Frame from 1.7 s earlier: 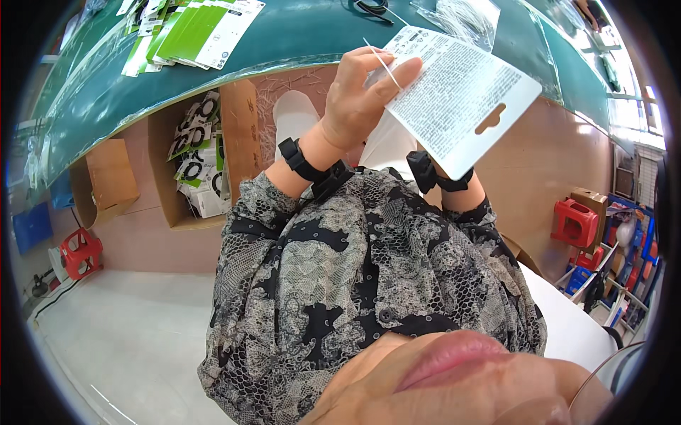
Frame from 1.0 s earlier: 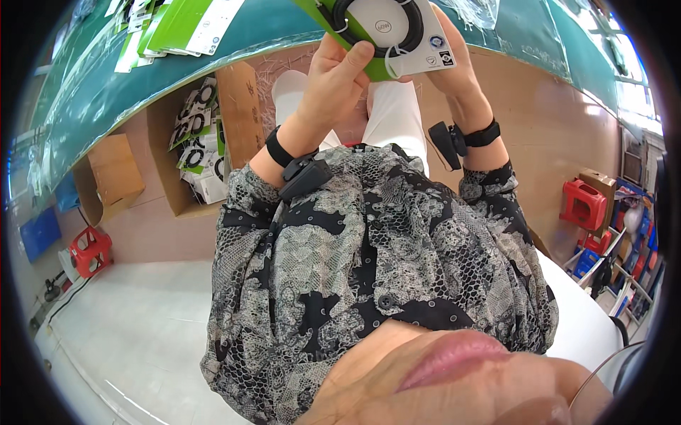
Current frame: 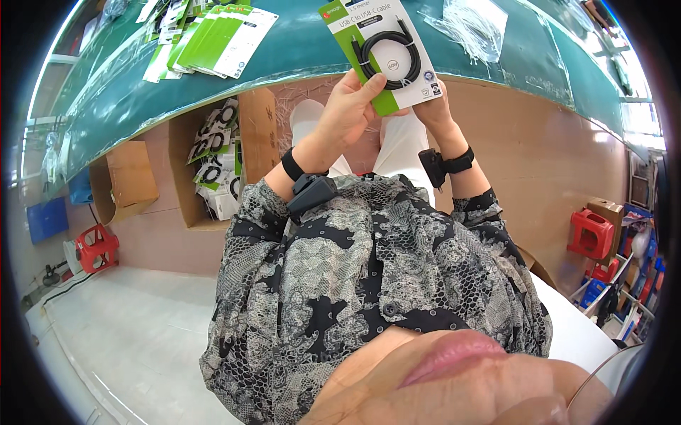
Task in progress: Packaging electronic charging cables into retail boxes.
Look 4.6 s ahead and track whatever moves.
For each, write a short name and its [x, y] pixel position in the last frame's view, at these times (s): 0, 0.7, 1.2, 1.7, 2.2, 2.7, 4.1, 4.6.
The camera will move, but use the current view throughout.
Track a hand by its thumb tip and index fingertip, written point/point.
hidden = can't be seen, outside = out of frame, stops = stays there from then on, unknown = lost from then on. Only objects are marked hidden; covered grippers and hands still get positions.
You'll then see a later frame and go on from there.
green-white retail card with black cable attached: [381, 53] [365, 44] [367, 50] outside outside stops
coiled black charging cable: [383, 2] [383, 2] [383, 2] [383, 2] [384, 11] [401, 20] [482, 48] [467, 50]
green-white retail card: [236, 40] [236, 40] [236, 40] [236, 40] [236, 40] [236, 40] [290, 52] [294, 59]
left hand: [378, 73]/[387, 63] [363, 63]/[366, 50] [352, 76]/[352, 63] [269, 23]/[271, 1] [363, 19]/[364, 5] [364, 37]/[367, 30] [277, 83]/[287, 92] [262, 74]/[272, 77]
right hand: [405, 85]/[402, 72] [407, 52]/[408, 38] [386, 37]/[363, 34] [417, 43]/[414, 41] [404, 46]/[401, 44] [392, 31]/[380, 27] [407, 54]/[406, 54] [391, 54]/[408, 61]

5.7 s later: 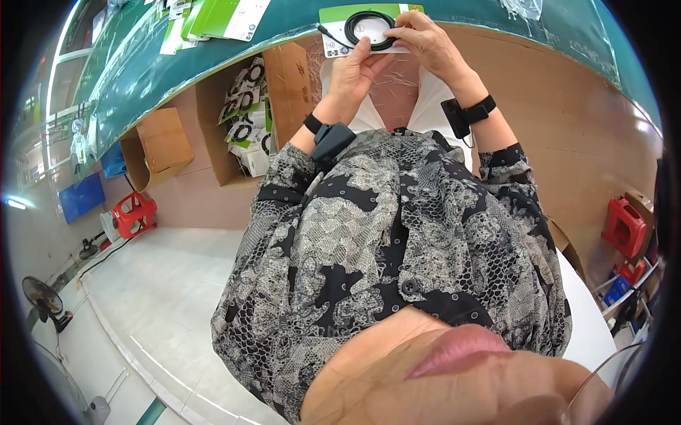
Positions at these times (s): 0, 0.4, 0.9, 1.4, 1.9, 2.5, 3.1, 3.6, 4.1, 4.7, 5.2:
coiled black charging cable: [370, 30] [371, 30] [369, 37] [371, 34] [371, 36] [375, 28] [370, 29] [375, 28] [378, 24] outside outside
green-white retail card: [370, 30] [373, 36] [377, 39] [376, 38] [378, 40] [382, 34] [386, 34] [391, 34] [394, 31] outside outside
left hand: [363, 38]/[372, 33] [370, 46]/[379, 40] [367, 45]/[377, 44] [368, 48]/[377, 43] [367, 48]/[375, 44] [373, 44]/[379, 38] [367, 45]/[366, 36] [373, 42]/[368, 31] [376, 39]/[370, 29] [360, 1]/outside [362, 1]/[389, 1]
right hand: [398, 45]/[389, 34] [390, 51]/[386, 40] [394, 60]/[382, 50] [395, 55]/[387, 45] [395, 55]/[384, 49] [393, 51]/[388, 44] outside outside outside [461, 24]/[458, 19] [433, 26]/[430, 20]

